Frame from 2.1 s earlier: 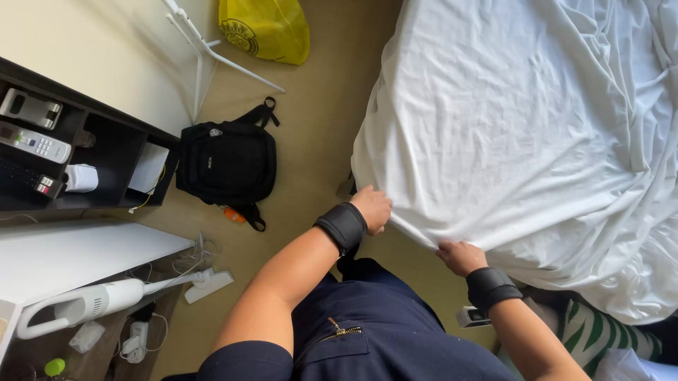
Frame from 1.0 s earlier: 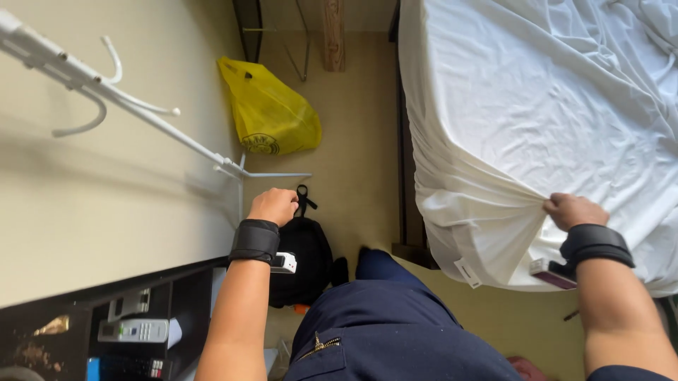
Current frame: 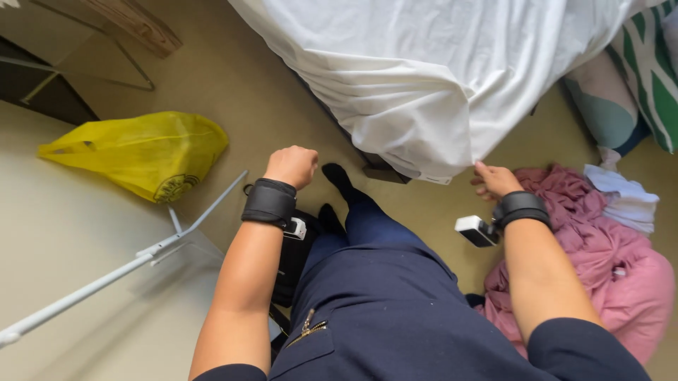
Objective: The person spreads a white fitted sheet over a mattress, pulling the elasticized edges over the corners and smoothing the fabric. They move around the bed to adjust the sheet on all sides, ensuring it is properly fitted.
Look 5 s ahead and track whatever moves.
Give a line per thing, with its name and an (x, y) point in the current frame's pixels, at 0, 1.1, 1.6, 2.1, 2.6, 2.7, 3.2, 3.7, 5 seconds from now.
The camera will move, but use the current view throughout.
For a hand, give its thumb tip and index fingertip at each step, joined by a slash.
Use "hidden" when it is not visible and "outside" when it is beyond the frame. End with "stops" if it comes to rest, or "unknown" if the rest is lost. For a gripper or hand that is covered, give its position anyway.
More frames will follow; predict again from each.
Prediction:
white fitted sheet: (445, 58) (484, 55) (474, 70) (487, 57) (479, 46) (476, 47) (471, 53) (468, 35) (474, 45)
left hand: (313, 163)/(311, 165) (420, 204)/(416, 209) (439, 179)/(427, 188) (461, 190)/(460, 195) (433, 178)/(428, 178) (433, 178)/(428, 175) (437, 168)/(430, 170) (428, 172)/(422, 171) (458, 166)/(456, 170)
right hand: (477, 163)/(475, 174) (487, 149)/(483, 149) (500, 137)/(505, 144) (514, 125)/(519, 124) (524, 117)/(519, 117) (527, 109)/(522, 110) (512, 105)/(505, 102) (514, 105)/(504, 98) (517, 85)/(509, 88)

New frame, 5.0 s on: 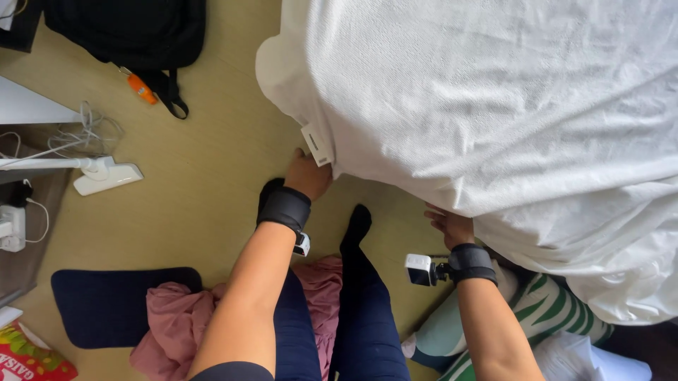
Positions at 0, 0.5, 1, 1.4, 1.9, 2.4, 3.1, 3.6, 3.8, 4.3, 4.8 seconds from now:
white fitted sheet: (487, 116) (506, 109) (579, 79) (565, 64) (588, 26) (530, 61) (499, 53) (495, 43) (506, 37) (532, 27) (508, 63)
left hand: (327, 170)/(321, 171) (277, 159)/(272, 156) (142, 141)/(146, 144) (108, 30)/(116, 40) outside outside outside outside outside outside outside
right hand: (450, 201)/(443, 197) (472, 250)/(466, 251) (472, 197)/(470, 207) (392, 150)/(426, 138) (490, 120)/(494, 126) (467, 154)/(489, 156) (491, 120)/(497, 133) (481, 130)/(486, 141) (488, 125)/(490, 137) (509, 138)/(507, 152) (466, 187)/(469, 193)

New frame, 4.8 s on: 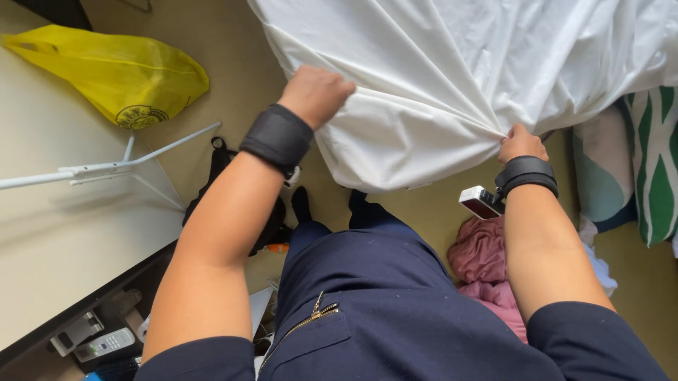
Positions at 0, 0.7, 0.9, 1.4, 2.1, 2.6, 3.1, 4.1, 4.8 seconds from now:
white fitted sheet: (456, 64) (428, 83) (436, 84) (464, 83) outside outside outside outside outside
left hand: (339, 88)/(335, 98) (260, 142)/(255, 140) (264, 151)/(259, 151) (282, 178)/(280, 178) (229, 141)/(228, 142) (135, 114)/(133, 112) outside outside outside
right hand: (506, 138)/(512, 137) (424, 184)/(420, 183) (424, 180)/(422, 180) (438, 178)/(439, 183) (417, 144)/(425, 151) (307, 61)/(318, 67) outside outside outside

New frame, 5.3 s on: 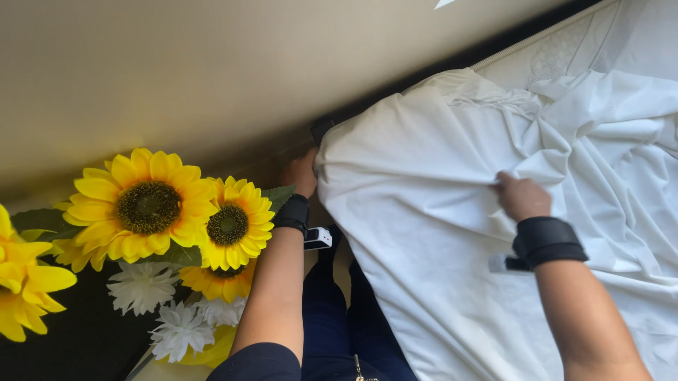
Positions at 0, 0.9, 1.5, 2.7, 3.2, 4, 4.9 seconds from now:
white fitted sheet: (519, 222) (498, 208) (486, 206) (572, 297) stops
left hand: (308, 163)/(312, 150) (330, 168)/(328, 145) (327, 171)/(326, 168) (437, 374)/(438, 360) outside outside outside
right hand: (492, 186)/(498, 180) (505, 178)/(528, 130) (501, 191)/(506, 150) outside outside outside outside

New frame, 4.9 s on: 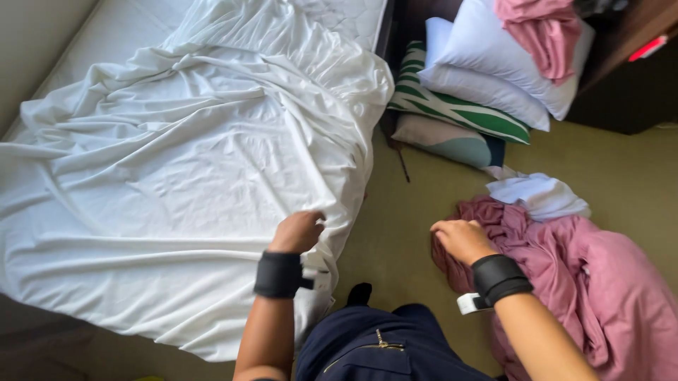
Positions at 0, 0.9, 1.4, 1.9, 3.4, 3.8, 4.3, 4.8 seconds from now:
white fitted sheet: (212, 175) (212, 175) (212, 175) (212, 175) (212, 175) (212, 175) (246, 161) (233, 27)
left hand: (321, 225)/(322, 221) (325, 183)/(319, 182) (320, 108)/(311, 103) (353, 121)/(327, 121) (328, 97)/(310, 110) (288, 54)/(271, 79) (284, 50)/(279, 57) outside
right hand: (438, 232)/(435, 230) (444, 86)/(439, 87) (428, 40)/(419, 34) outside outside outside outside outside

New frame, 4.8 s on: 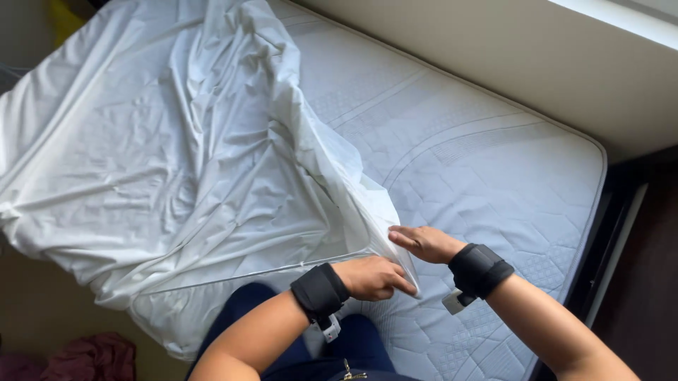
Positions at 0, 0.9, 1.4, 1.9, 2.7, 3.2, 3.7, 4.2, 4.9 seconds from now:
white fitted sheet: (185, 169) (220, 134) (233, 103) (190, 71) (187, 100) (324, 94) (295, 111) (289, 133) (308, 127)
left hand: (389, 287)/(417, 291) (320, 161)/(323, 161) (358, 178)/(361, 175) (351, 150)/(362, 136) (429, 135)/(432, 132) (625, 82)/(632, 81) (529, 155)/(527, 153) (529, 197)/(521, 195) (440, 152)/(431, 125)
right hand: (392, 235)/(391, 231) (540, 326)/(539, 315) (492, 336)/(489, 335) (399, 220)/(397, 214) (384, 171)/(376, 159) (535, 168)/(521, 159) (526, 178)/(505, 157) (475, 143)/(458, 144) (532, 112)/(541, 124)

